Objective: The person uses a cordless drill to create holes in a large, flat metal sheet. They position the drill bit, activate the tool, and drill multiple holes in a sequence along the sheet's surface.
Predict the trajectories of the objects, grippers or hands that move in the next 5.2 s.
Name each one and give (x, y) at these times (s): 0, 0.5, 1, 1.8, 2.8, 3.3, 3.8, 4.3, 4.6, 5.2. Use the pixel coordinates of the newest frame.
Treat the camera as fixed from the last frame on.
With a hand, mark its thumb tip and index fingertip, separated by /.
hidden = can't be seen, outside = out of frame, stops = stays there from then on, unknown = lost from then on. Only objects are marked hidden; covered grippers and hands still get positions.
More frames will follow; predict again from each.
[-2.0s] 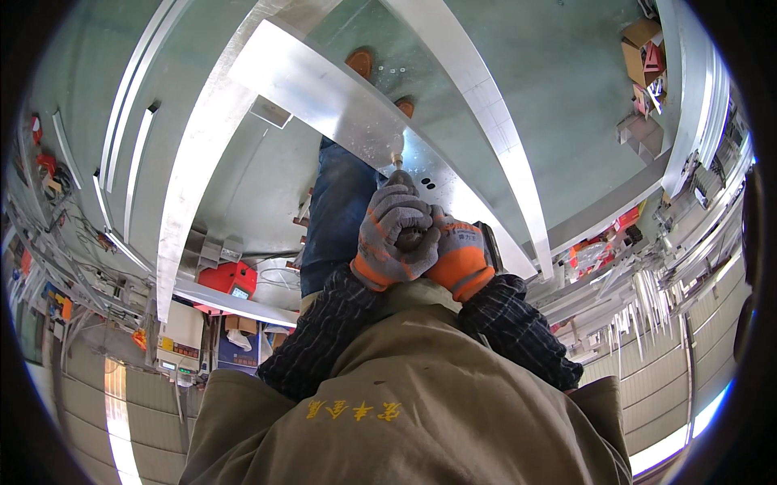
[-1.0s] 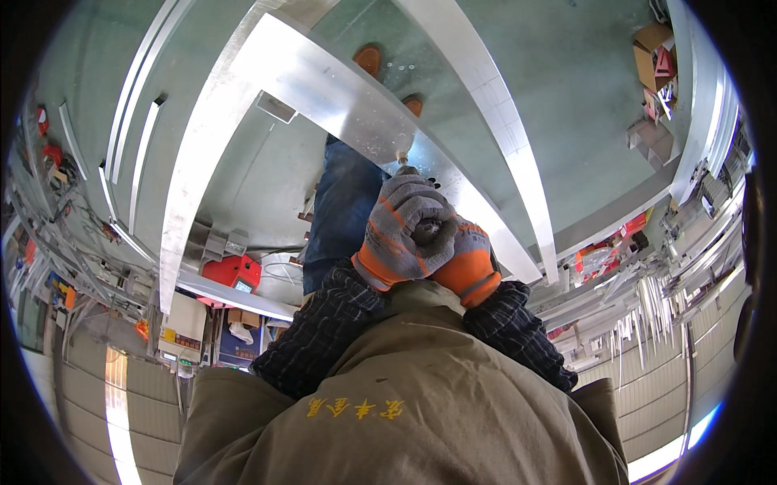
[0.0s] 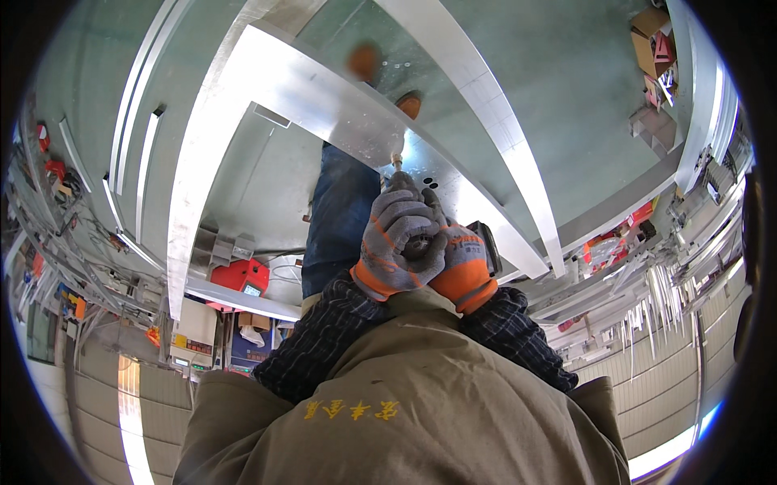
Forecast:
gray cordless drill: (415, 230) (409, 225) (410, 231) (416, 237) (415, 230) (410, 232) (342, 245) (308, 212) (308, 226) (304, 230)
short hole cutter bit: (397, 160) (397, 160) (395, 162) (396, 165) (398, 163) (388, 173) (332, 172) (285, 166) (287, 176) (287, 182)
left hand: (439, 238)/(433, 229) (433, 228)/(428, 218) (431, 236)/(425, 229) (441, 247)/(434, 240) (449, 288)/(451, 283) (454, 281)/(448, 285) (387, 273)/(367, 240) (297, 210)/(310, 204) (300, 226)/(312, 211) (300, 233)/(307, 219)
right hand: (411, 251)/(425, 200) (415, 250)/(428, 221) (415, 251)/(426, 219) (416, 252)/(424, 220) (423, 248)/(428, 206) (419, 255)/(421, 219) (371, 284)/(366, 224) (307, 118)/(308, 109) (305, 85)/(304, 71) (310, 84)/(311, 71)

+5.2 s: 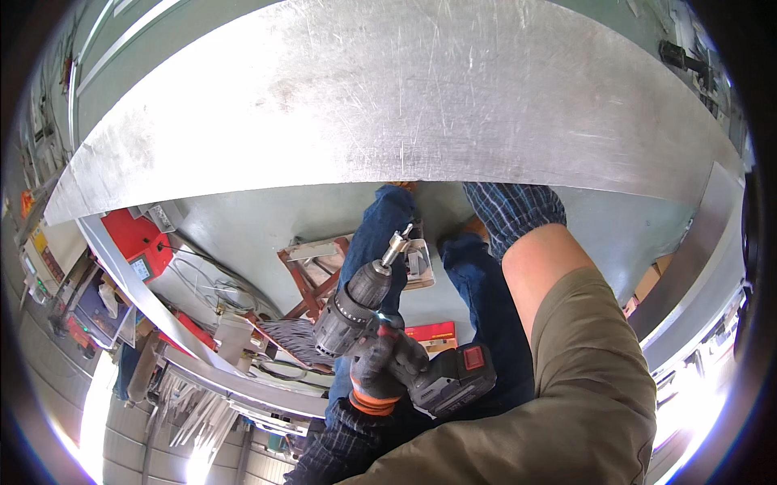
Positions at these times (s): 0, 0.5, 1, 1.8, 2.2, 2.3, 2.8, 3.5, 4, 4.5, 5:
gray cordless drill: (382, 339) (383, 334) (413, 378) (470, 433) (462, 441) (457, 430) (401, 362) (377, 308) (606, 466) outside (588, 444)
long twist drill bit: hidden hidden (568, 341) (616, 391) (561, 380) (578, 372) (483, 255) hidden hidden hidden hidden
short hole cutter bit: (398, 242) (398, 236) (510, 309) (566, 375) (558, 379) (555, 372) (475, 292) (403, 222) (674, 448) hidden (632, 398)
left hand: (377, 343)/(393, 322) (383, 338)/(394, 318) (435, 396)/(433, 376) (472, 444)/(485, 436) (473, 450)/(485, 440) (467, 442)/(478, 432) (419, 386)/(420, 369) (395, 323)/(402, 314) outside/(591, 469) unknown
right hand: (454, 126)/(464, 115) (447, 122)/(458, 113) (558, 403)/(579, 372) (574, 439)/(603, 415) (545, 424)/(562, 407) (547, 418)/(566, 402) (481, 280)/(483, 272) (427, 233)/(431, 215) outside/(586, 481) outside (548, 456)/(578, 418)

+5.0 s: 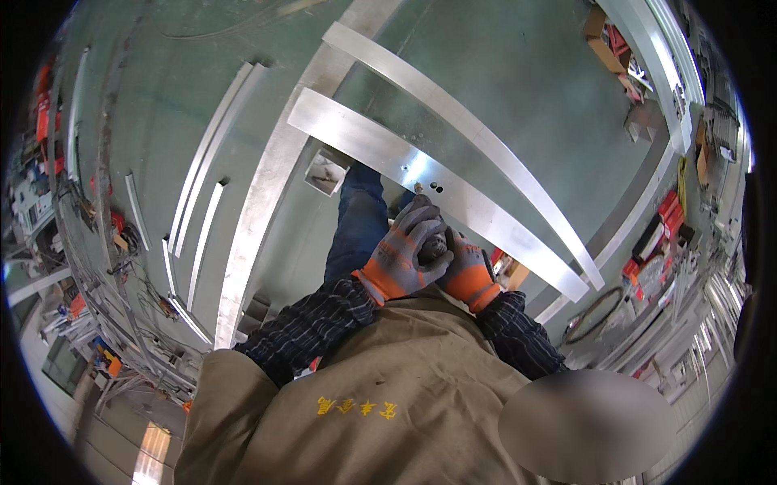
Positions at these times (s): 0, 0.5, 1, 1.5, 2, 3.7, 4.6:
gray cordless drill: (430, 236) (422, 221) (421, 215) (417, 210) (423, 212) (403, 227) (401, 223)
short hole cutter bit: (418, 189) (408, 177) (407, 173) (408, 173) (409, 175) (391, 173) (390, 170)
left hand: (445, 259)/(439, 224) (436, 235)/(431, 205) (436, 214)/(430, 191) (432, 199)/(425, 189) (434, 193)/(430, 183) (422, 235)/(412, 219) (415, 226)/(408, 211)
right hand: (422, 263)/(436, 228) (414, 253)/(429, 219) (415, 236)/(428, 213) (420, 229)/(433, 215) (422, 226)/(435, 214) (410, 245)/(415, 219) (408, 242)/(414, 219)

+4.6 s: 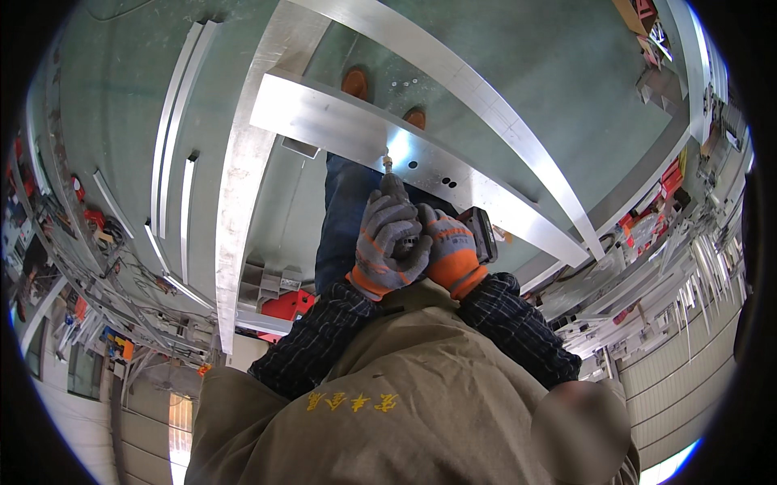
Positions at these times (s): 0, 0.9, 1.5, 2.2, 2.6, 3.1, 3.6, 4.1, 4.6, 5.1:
gray cordless drill: (406, 228) (395, 216) (424, 253) (447, 263) (423, 261) (373, 209) (347, 172) (345, 163) (340, 173) (346, 153)
short hole cutter bit: (387, 162) (388, 161) (380, 153) (407, 77) (424, 34) stops
left hand: (424, 240)/(416, 230) (417, 219)/(409, 208) (366, 234)/(353, 211) (328, 199)/(338, 192) (334, 214)/(345, 204) (373, 215)/(374, 204) (364, 183)/(351, 172) (360, 178)/(345, 165) (354, 192)/(335, 172) (365, 180)/(336, 157)
right hand: (412, 241)/(418, 211) (406, 237)/(419, 206) (419, 283)/(426, 240) (443, 289)/(449, 254) (414, 277)/(420, 251) (395, 226)/(386, 197) (393, 253)/(393, 247) (395, 266)/(400, 265) (400, 134)/(404, 138) (356, 158)/(345, 150)

